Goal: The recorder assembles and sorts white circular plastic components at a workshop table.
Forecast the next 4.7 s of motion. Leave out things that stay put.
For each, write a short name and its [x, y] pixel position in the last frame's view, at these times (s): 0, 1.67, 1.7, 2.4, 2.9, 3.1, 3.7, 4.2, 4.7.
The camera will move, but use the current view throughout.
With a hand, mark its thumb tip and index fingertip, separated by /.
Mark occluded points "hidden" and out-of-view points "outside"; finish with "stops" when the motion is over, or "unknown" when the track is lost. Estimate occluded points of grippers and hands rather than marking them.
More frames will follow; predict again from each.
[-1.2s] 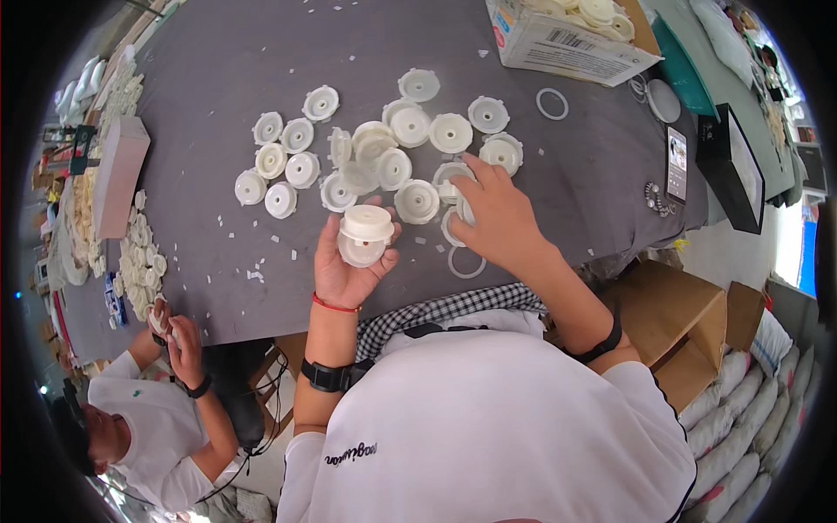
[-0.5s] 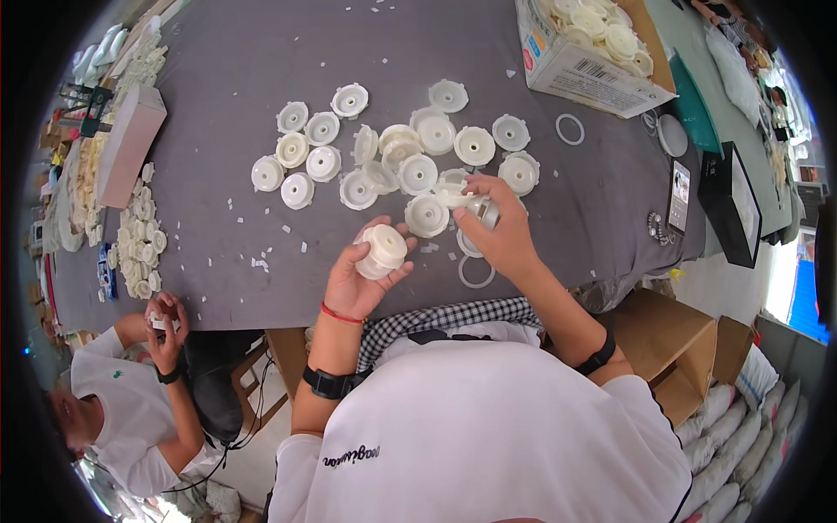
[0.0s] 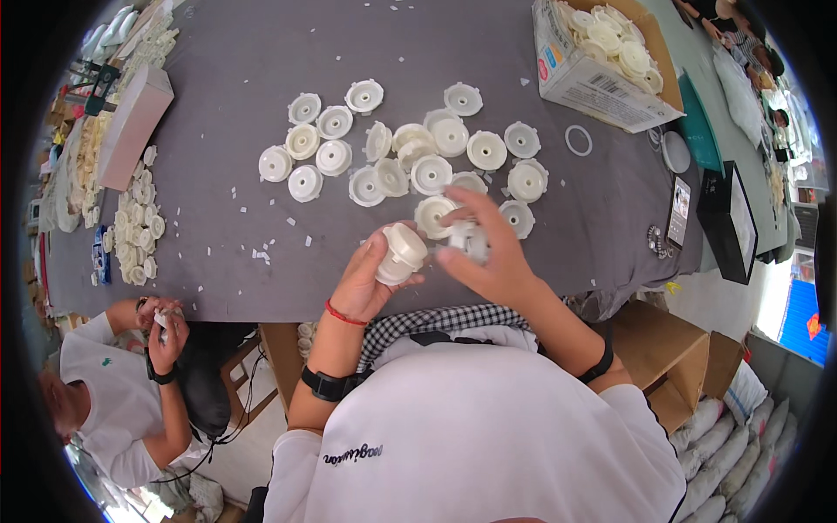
stack of white plastic caps: [400, 254] [402, 272] [402, 273] [314, 324] hidden hidden hidden hidden hidden
white plastic cap: [467, 241] [423, 269] [428, 269] [336, 312] hidden hidden hidden hidden hidden
cream plastic cap: [435, 216] [435, 216] [435, 216] [435, 216] [435, 216] [435, 216] [487, 225] [598, 233] hidden
white plastic cap: hidden hidden hidden hidden hidden hidden [438, 240] [414, 227] [435, 211]
left hand: [369, 226]/[412, 225] [393, 269]/[415, 224] [385, 272]/[414, 225] [279, 328]/[324, 276] [329, 350]/[321, 335] [405, 268]/[393, 224] [450, 273]/[436, 209] [432, 246]/[397, 196] [448, 230]/[432, 185]
right hand: [442, 263]/[448, 199] [401, 299]/[394, 215] [403, 299]/[397, 212] [311, 277]/[291, 244] [422, 257]/[417, 219] [430, 246]/[438, 192] [503, 215]/[477, 200] [622, 232]/[593, 220] [690, 352]/[691, 357]

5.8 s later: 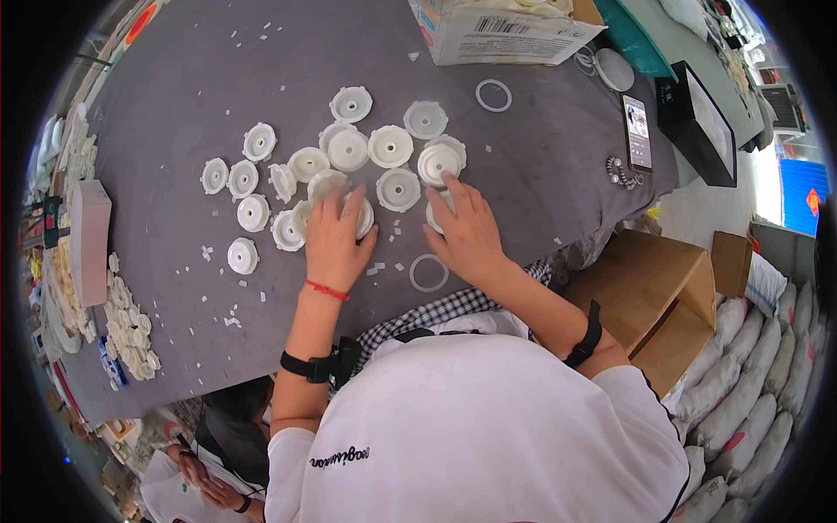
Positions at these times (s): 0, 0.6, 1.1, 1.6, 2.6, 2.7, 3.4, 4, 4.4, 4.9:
thin white plastic ring: [429, 272] [429, 272] [429, 272] [429, 272] [429, 272] [429, 272] [429, 272] [429, 272] [435, 209] [546, 102]
white plastic cap: [356, 217] [330, 255] [340, 272] [344, 277] [329, 417] [329, 417] hidden hidden hidden hidden
white plastic cap: [398, 190] [401, 196] [392, 261] [392, 262] hidden hidden hidden hidden hidden hidden
white plastic cap: [442, 209] [405, 198] [413, 268] [414, 268] hidden hidden hidden hidden hidden hidden
white plastic cap: hidden [400, 201] [395, 277] [395, 277] hidden hidden hidden hidden hidden hidden
left hand: [370, 230]/[358, 187] [294, 259]/[326, 217] [364, 292]/[319, 227] [384, 299]/[334, 232] [298, 422]/[307, 408] [303, 437]/[310, 429] unknown
right hand: [431, 230]/[437, 189] [393, 217]/[391, 174] [390, 306]/[386, 224] [390, 301]/[387, 225] [305, 401]/[264, 361] [300, 381]/[266, 345] [493, 176]/[484, 169] [476, 192]/[473, 182] [452, 201]/[456, 192] [558, 101]/[571, 96]

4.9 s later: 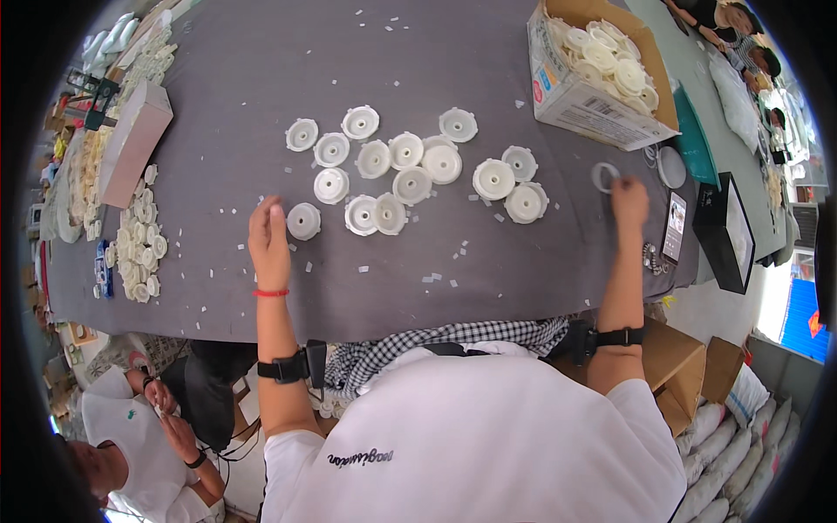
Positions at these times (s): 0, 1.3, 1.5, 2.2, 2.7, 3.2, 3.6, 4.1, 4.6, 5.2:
white plastic cap: [303, 221] [303, 221] [303, 221] [303, 221] [303, 221] [303, 221] [303, 221] [303, 221] [361, 248] hidden
white plastic cap: [331, 184] [331, 184] [331, 184] [331, 184] [331, 184] [331, 184] [331, 184] [331, 184] [331, 184] [349, 241]
white plastic cap: [331, 149] [331, 149] [331, 149] [331, 149] [331, 149] [331, 149] [331, 149] [331, 149] [331, 149] [396, 193]
translucent plastic cap: [387, 214] [413, 309] [382, 291] [348, 272] [380, 303] [331, 424] hidden hidden hidden hidden
white plastic cap: [441, 163] [502, 219] [512, 229] [481, 272] [507, 262] [415, 289] [386, 309] [501, 269] [530, 276] hidden
left hand: [277, 209]/[277, 197] [416, 326]/[413, 290] [389, 308]/[373, 269] [359, 282]/[340, 249] [378, 295]/[391, 280] [328, 424]/[329, 420] [354, 499]/[361, 498] [308, 277]/[285, 260] [372, 243]/[353, 207] [365, 247]/[338, 221]
right hand: [615, 179]/[626, 178] [465, 241]/[466, 198] [496, 240]/[520, 198] [479, 285]/[489, 248] [514, 252]/[501, 232] [427, 259]/[412, 247] [395, 275]/[383, 265] [505, 256]/[507, 238] [529, 269]/[537, 247] [408, 193]/[394, 157]

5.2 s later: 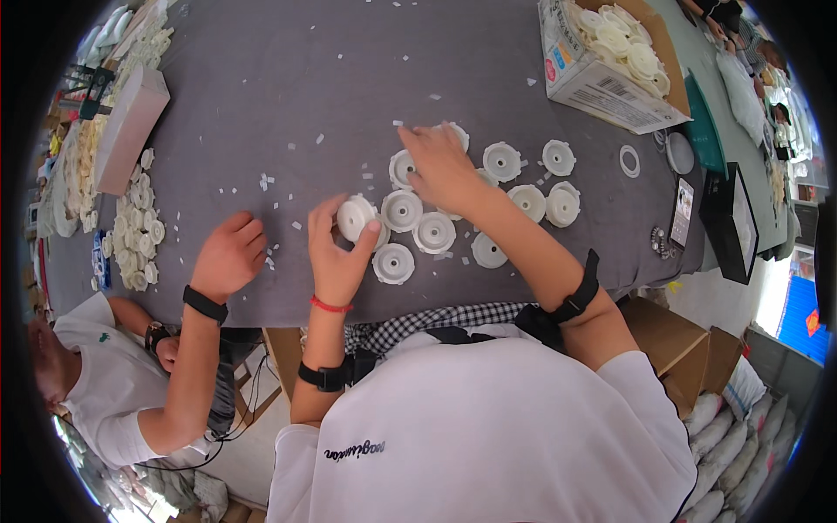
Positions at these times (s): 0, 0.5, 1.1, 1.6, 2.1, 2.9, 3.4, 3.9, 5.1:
white plastic cap: [357, 217] [379, 232] [409, 256] [411, 264] [411, 251] [584, 253] [556, 262] [445, 245] [443, 277]
white plastic cap: [405, 169] [449, 217] [462, 253] [464, 255] hidden hidden hidden hidden hidden
cream plastic cap: [454, 198] [454, 198] [454, 198] [454, 198] [454, 198] [454, 198] [421, 207] [446, 249] [443, 281]
cream plastic cap: [526, 204] [526, 204] [526, 204] [526, 204] [526, 204] [526, 204] [526, 204] [526, 204] [542, 192]
left hand: [373, 224]/[345, 196] [336, 214]/[389, 198] [442, 263]/[429, 226] [449, 267]/[431, 234] [356, 218]/[431, 219] [408, 239]/[395, 218] [420, 203]/[416, 186] [422, 224]/[444, 216] [430, 257]/[450, 251]
right hand: [417, 169]/[404, 131] [439, 221]/[431, 189] [470, 252]/[449, 223] [485, 241]/[461, 230] [672, 79]/[639, 73] [605, 226]/[585, 212] [567, 229]/[551, 232] [485, 236]/[468, 232] [523, 214]/[554, 174]

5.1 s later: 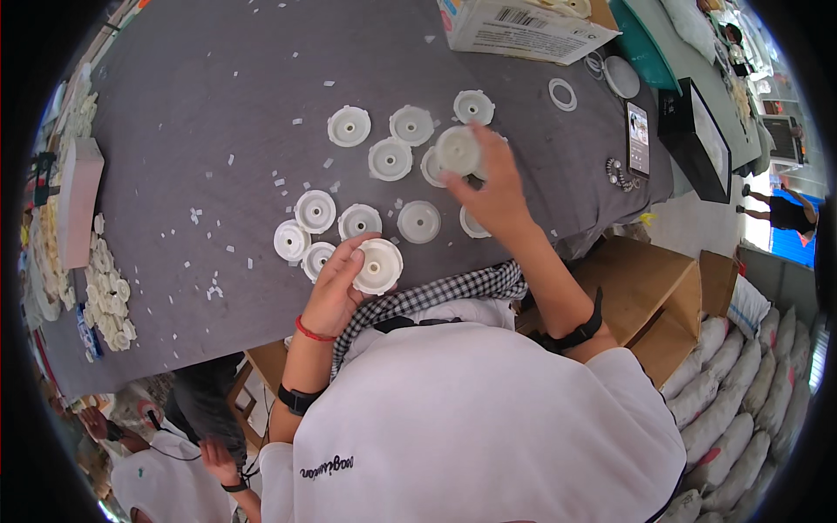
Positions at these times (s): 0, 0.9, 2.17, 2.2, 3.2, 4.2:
white plastic cap: [375, 265] [374, 250] [378, 259] [378, 262] [381, 286] [368, 288]
cream plastic cap: [375, 269] [374, 254] [372, 273] [372, 274] [377, 299] [363, 307]
cream plastic cap: [458, 149] [392, 202] [392, 202] [392, 202] [392, 202] [381, 231]
left hand: [355, 248]/[379, 236] [341, 237]/[371, 221] [339, 250]/[365, 201] [326, 239]/[371, 203] [360, 252]/[394, 241] [328, 252]/[383, 244]
right hand: [448, 178]/[472, 127] [447, 187]/[460, 131] [398, 266]/[390, 228] [399, 264]/[389, 230] [385, 308]/[369, 250] [401, 259]/[419, 174]

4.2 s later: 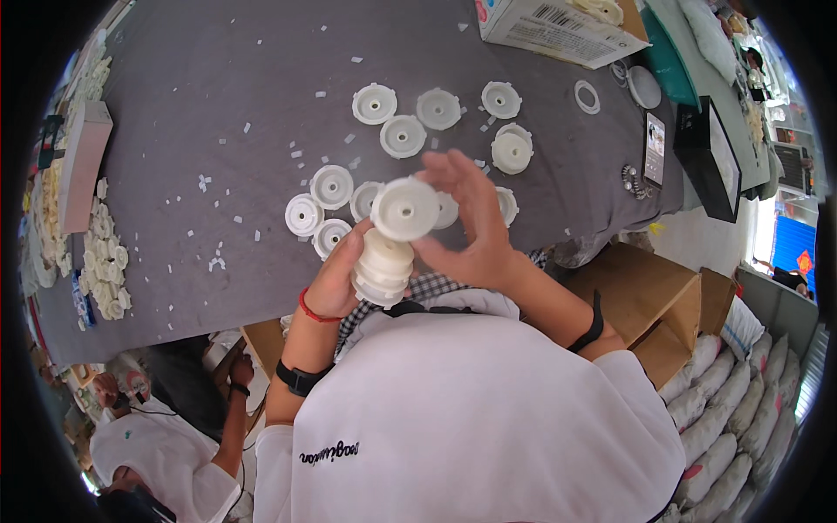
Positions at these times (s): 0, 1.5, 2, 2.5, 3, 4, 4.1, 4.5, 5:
white plastic cap: [383, 268] [369, 260] [471, 204] [642, 222] hidden hidden hidden hidden hidden
cream plastic cap: [381, 285] [366, 274] [467, 208] [641, 225] hidden hidden hidden hidden hidden
cream plastic cap: [404, 209] [373, 244] [475, 201] [643, 220] hidden hidden hidden hidden hidden
white plastic cap: [496, 206] [496, 206] [496, 206] [496, 206] [496, 206] [496, 206] [496, 206] [495, 210] [442, 168]
translucent plastic cap: [439, 205] [439, 205] [439, 205] [439, 205] [439, 205] [561, 194] [556, 195] [495, 207] [442, 165]
white plastic cap: [368, 201] [368, 201] [368, 201] [368, 201] [368, 201] [297, 211] [290, 212] [316, 187] [320, 241]
white plastic cap: [331, 187] [331, 187] [331, 187] [331, 187] [331, 187] [331, 187] [331, 187] [331, 187] [321, 243]
left hand: [346, 227]/[401, 224] [341, 225]/[385, 223] [387, 212]/[435, 217] [366, 199]/[384, 186] [381, 227]/[368, 176] [317, 218]/[292, 186] [306, 218]/[282, 188] [327, 191]/[301, 163] [330, 248]/[310, 206]
right hand: [420, 240]/[449, 155] [498, 153]/[513, 132] [457, 224]/[464, 175] [651, 232]/[644, 215] [613, 218]/[609, 208] [564, 181]/[547, 176] [558, 182]/[548, 177] [496, 206]/[512, 175] [430, 181]/[446, 131]

